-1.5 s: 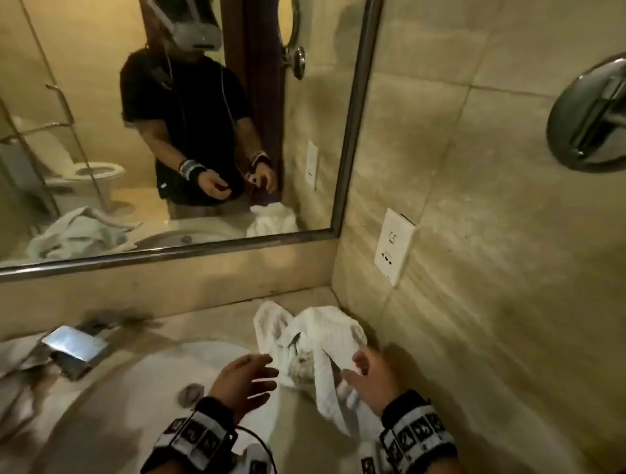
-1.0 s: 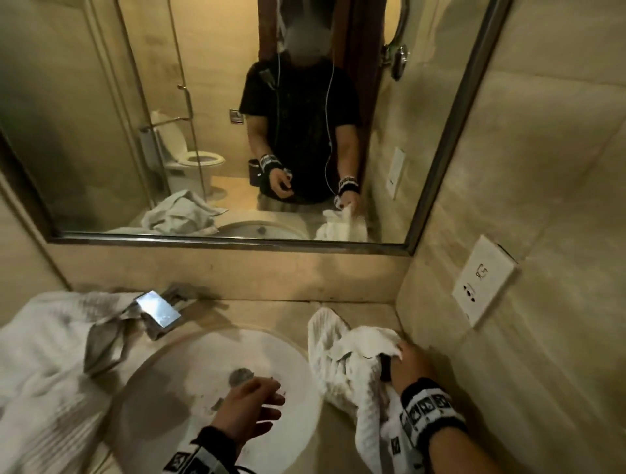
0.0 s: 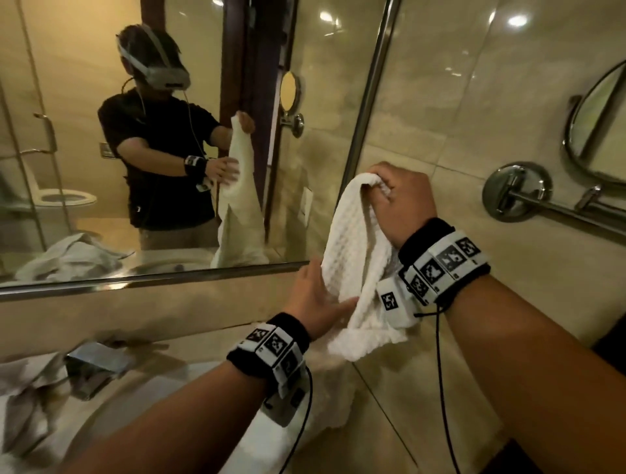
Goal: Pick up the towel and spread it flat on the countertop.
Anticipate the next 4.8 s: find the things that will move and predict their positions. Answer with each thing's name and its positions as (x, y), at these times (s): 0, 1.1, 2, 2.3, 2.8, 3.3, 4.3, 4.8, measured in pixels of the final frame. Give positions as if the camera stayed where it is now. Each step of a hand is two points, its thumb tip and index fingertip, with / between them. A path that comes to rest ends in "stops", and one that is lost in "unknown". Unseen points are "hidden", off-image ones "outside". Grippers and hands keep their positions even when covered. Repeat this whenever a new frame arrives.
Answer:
white quilted towel with embossed flower: (352, 303) (318, 325) (351, 294) (356, 296) (345, 309) (315, 308) hidden hidden
left hand: (361, 300)/(331, 264) (354, 187)/(355, 188) (294, 307)/(287, 295) (359, 261)/(332, 232) (378, 161)/(359, 164) (351, 144)/(336, 152) unknown
right hand: (369, 183)/(361, 183) (354, 220)/(345, 180) (428, 122)/(440, 117) (393, 134)/(398, 126) (366, 238)/(387, 222) (331, 317)/(350, 297) unknown

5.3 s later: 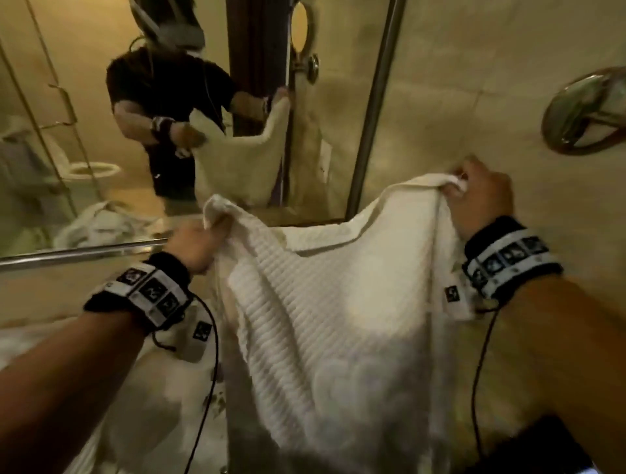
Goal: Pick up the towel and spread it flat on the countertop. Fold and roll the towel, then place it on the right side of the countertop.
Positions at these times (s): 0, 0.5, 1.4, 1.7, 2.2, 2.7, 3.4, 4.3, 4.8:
white quilted towel with embossed flower: hidden (320, 372) (306, 394) (310, 399) (309, 408) (303, 411) (313, 411) (313, 402) (303, 401)

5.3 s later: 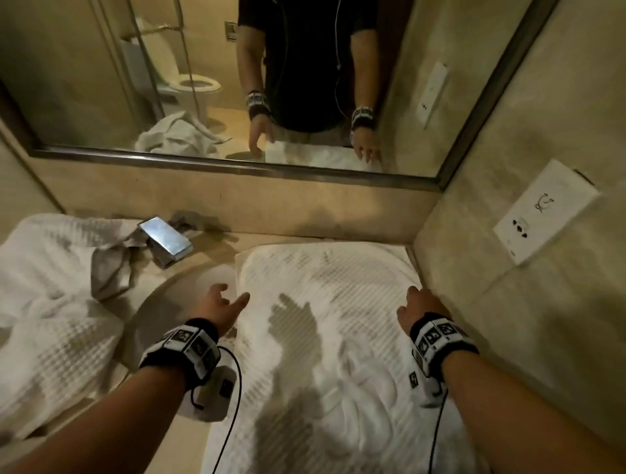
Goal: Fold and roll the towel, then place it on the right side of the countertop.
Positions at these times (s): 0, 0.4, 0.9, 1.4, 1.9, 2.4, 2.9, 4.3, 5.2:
white quilted towel with embossed flower: (337, 371) (337, 371) (341, 359) (348, 355) (346, 330) (361, 312) (388, 271) (349, 280) (345, 302)
left hand: (249, 293)/(226, 287) (254, 261)/(229, 258) (256, 261)/(250, 257) (258, 240)/(260, 244) (234, 235)/(241, 231) (162, 94)/(165, 43) unknown
right hand: (402, 304)/(410, 294) (387, 263)/(401, 257) (394, 252)/(418, 250) (405, 242)/(410, 250) (488, 218)/(491, 216) outside unknown

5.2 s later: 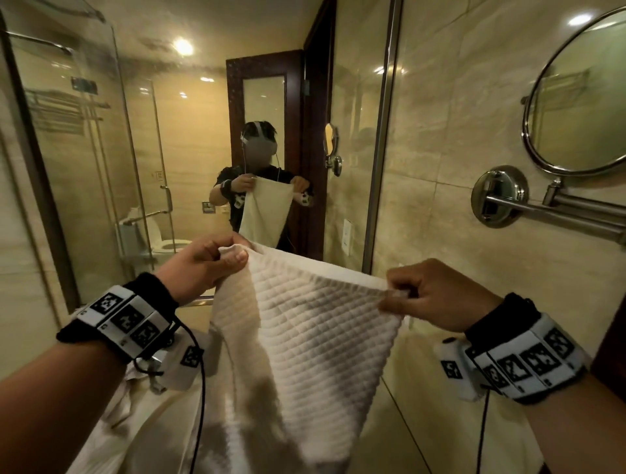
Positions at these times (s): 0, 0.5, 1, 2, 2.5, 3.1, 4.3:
white quilted towel with embossed flower: (305, 371) (322, 381) (319, 366) (339, 409) (339, 386) (323, 375) (326, 416)
left hand: (253, 252)/(252, 262) (262, 275)/(265, 283) (257, 242)/(252, 253) (270, 234)/(270, 217) (285, 248)/(284, 241) (284, 295)/(281, 301) (297, 422)/(289, 437)
right hand: (375, 303)/(400, 307) (390, 300)/(420, 300) (398, 250)/(413, 256) (435, 229)/(453, 235) (389, 246)/(395, 247) (348, 290)/(350, 289) (352, 410)/(380, 410)

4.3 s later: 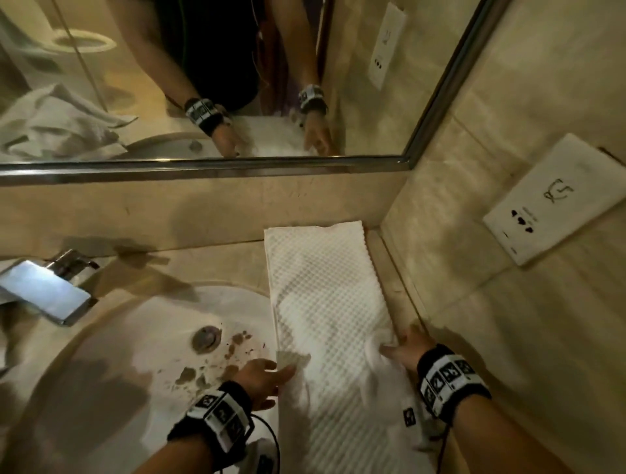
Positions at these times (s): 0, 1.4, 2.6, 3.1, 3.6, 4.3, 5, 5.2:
white quilted towel with embossed flower: (335, 352) (356, 384) (373, 423) (371, 414) (363, 390) (364, 383) (358, 388) (359, 392)
left hand: (295, 366)/(281, 371) (293, 377)/(279, 375) outside outside outside outside outside outside
right hand: (372, 346)/(402, 333) (415, 364)/(427, 356) outside outside outside/(456, 456) outside/(407, 467) outside outside/(402, 470)

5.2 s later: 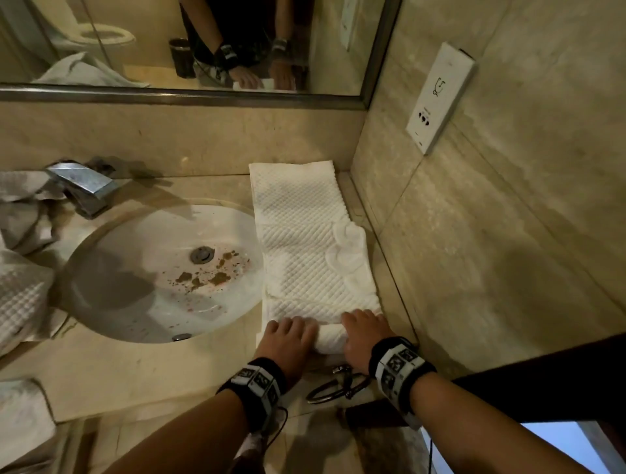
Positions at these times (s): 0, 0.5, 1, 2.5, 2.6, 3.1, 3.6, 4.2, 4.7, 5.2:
white quilted towel with embossed flower: (310, 262) (309, 261) (310, 259) (321, 262) (322, 263) (327, 279) (326, 296) (323, 292) (324, 309) (325, 320)
left hand: (305, 369)/(311, 330) (303, 369)/(313, 328) (299, 363)/(315, 313) (306, 320)/(309, 291) (306, 325)/(313, 288) (303, 339)/(320, 298) (304, 357)/(323, 312) (306, 342)/(318, 293) (303, 355)/(320, 301) (296, 358)/(319, 306)
right hand: (346, 342)/(342, 321) (330, 351)/(337, 324) (328, 345)/(329, 315) (341, 338)/(332, 293) (343, 335)/(335, 297) (339, 349)/(333, 304) (335, 358)/(330, 312) (330, 345)/(326, 302) (331, 352)/(326, 305) (326, 353)/(326, 308)

